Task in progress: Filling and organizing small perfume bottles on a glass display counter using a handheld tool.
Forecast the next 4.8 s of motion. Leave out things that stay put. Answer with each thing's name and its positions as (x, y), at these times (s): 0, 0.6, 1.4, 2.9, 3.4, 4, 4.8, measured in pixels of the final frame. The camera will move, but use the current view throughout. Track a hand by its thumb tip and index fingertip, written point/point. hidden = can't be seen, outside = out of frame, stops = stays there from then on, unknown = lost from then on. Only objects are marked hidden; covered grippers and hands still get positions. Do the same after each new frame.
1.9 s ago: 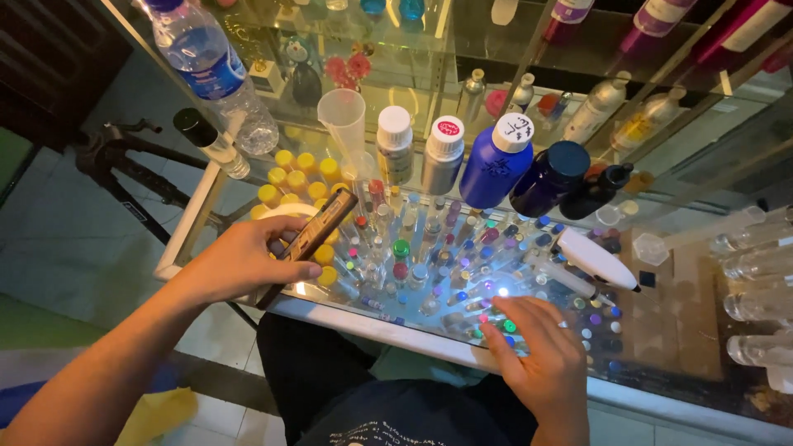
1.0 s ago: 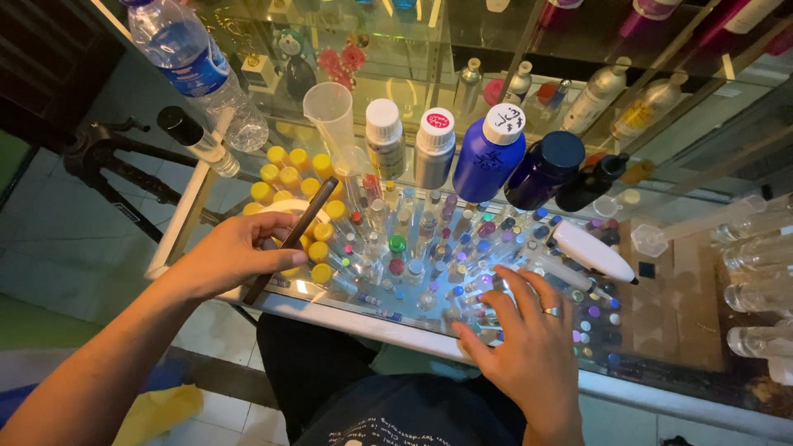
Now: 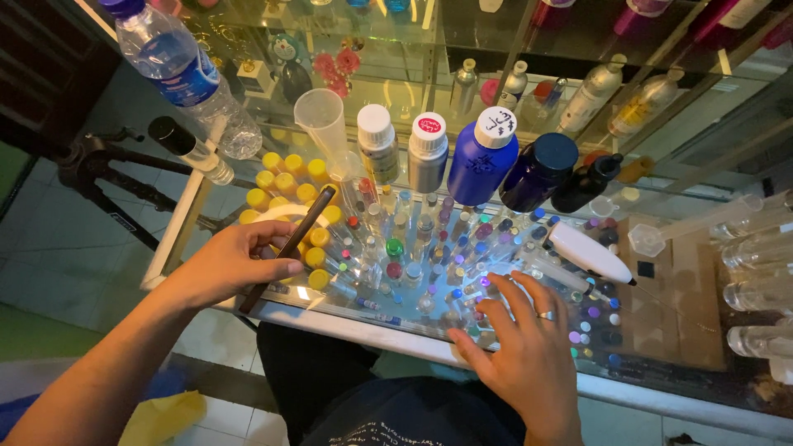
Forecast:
phone in yellow case: (287, 248) (289, 246) (291, 246) (265, 238) (254, 242) (298, 265) (239, 249)
left hand: (297, 267)/(312, 239) (300, 264)/(314, 238) (300, 262)/(315, 241) (282, 276)/(241, 230) (266, 278)/(240, 233) (332, 327)/(312, 257) (297, 286)/(267, 235)
right hand: (454, 332)/(481, 314) (456, 334)/(476, 297) (450, 337)/(475, 311) stops

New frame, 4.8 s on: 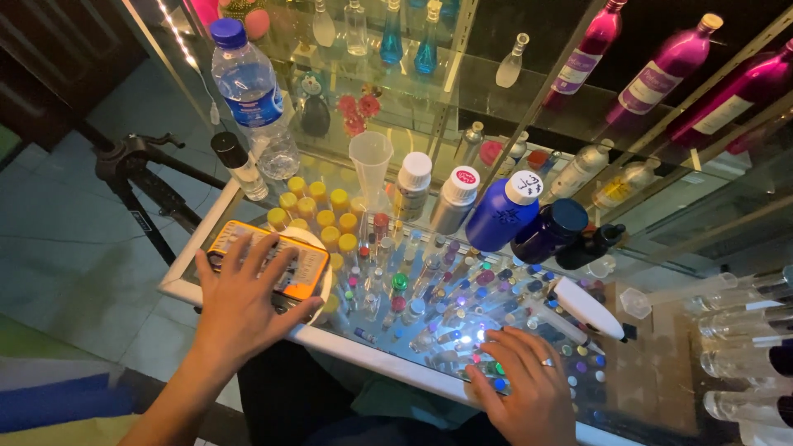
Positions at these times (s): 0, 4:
phone in yellow case: (268, 260) (249, 257)
left hand: (317, 303)/(294, 251) (530, 79)/(557, 91)
right hand: (470, 367)/(482, 346) (523, 369)/(514, 366)

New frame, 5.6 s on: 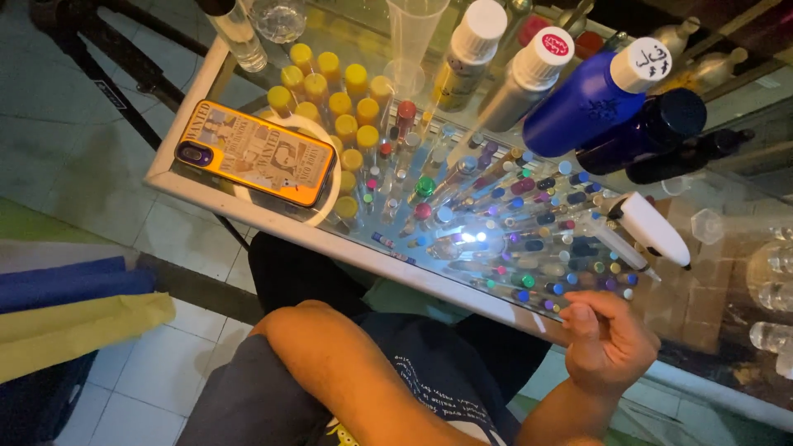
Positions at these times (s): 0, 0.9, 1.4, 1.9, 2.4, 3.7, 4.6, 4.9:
small silver bottle with plain white cap: (466, 59) (466, 59) (468, 64) (494, 143) (563, 198) (557, 185) stops
right hand: (581, 299)/(573, 295) (502, 55)/(506, 22) (462, 45)/(491, 31) (492, 135)/(505, 109) (559, 191)/(584, 152) (554, 197)/(587, 149) (547, 188)/(582, 148) (549, 178)/(587, 145)

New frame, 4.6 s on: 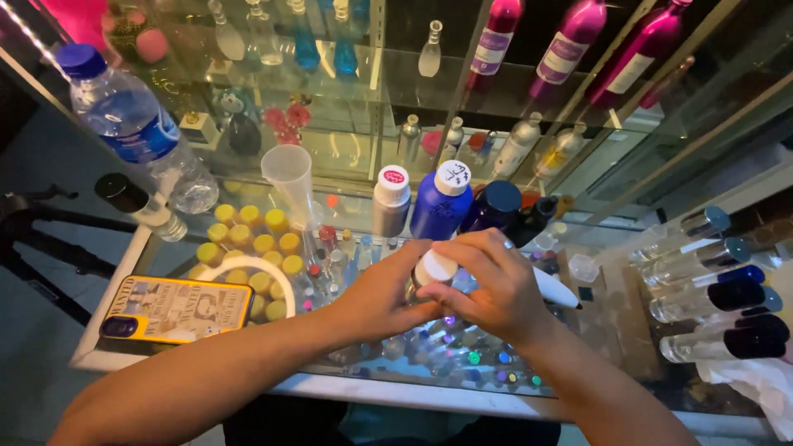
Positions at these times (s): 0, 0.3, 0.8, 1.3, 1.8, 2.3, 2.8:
small silver bottle with plain white cap: (430, 279) (428, 278) (428, 280) (428, 270) (434, 271) (429, 269) (415, 262)
left hand: (454, 305)/(445, 249) (451, 301)/(447, 255) (443, 302)/(442, 253) (441, 292)/(440, 242) (439, 295)/(438, 252) (435, 295)/(442, 238) (431, 285)/(425, 233)
right hand: (419, 287)/(434, 250) (416, 280)/(434, 249) (423, 281)/(426, 250) (430, 272)/(435, 245) (429, 274)/(440, 249) (453, 264)/(461, 245) (642, 193)/(651, 184)

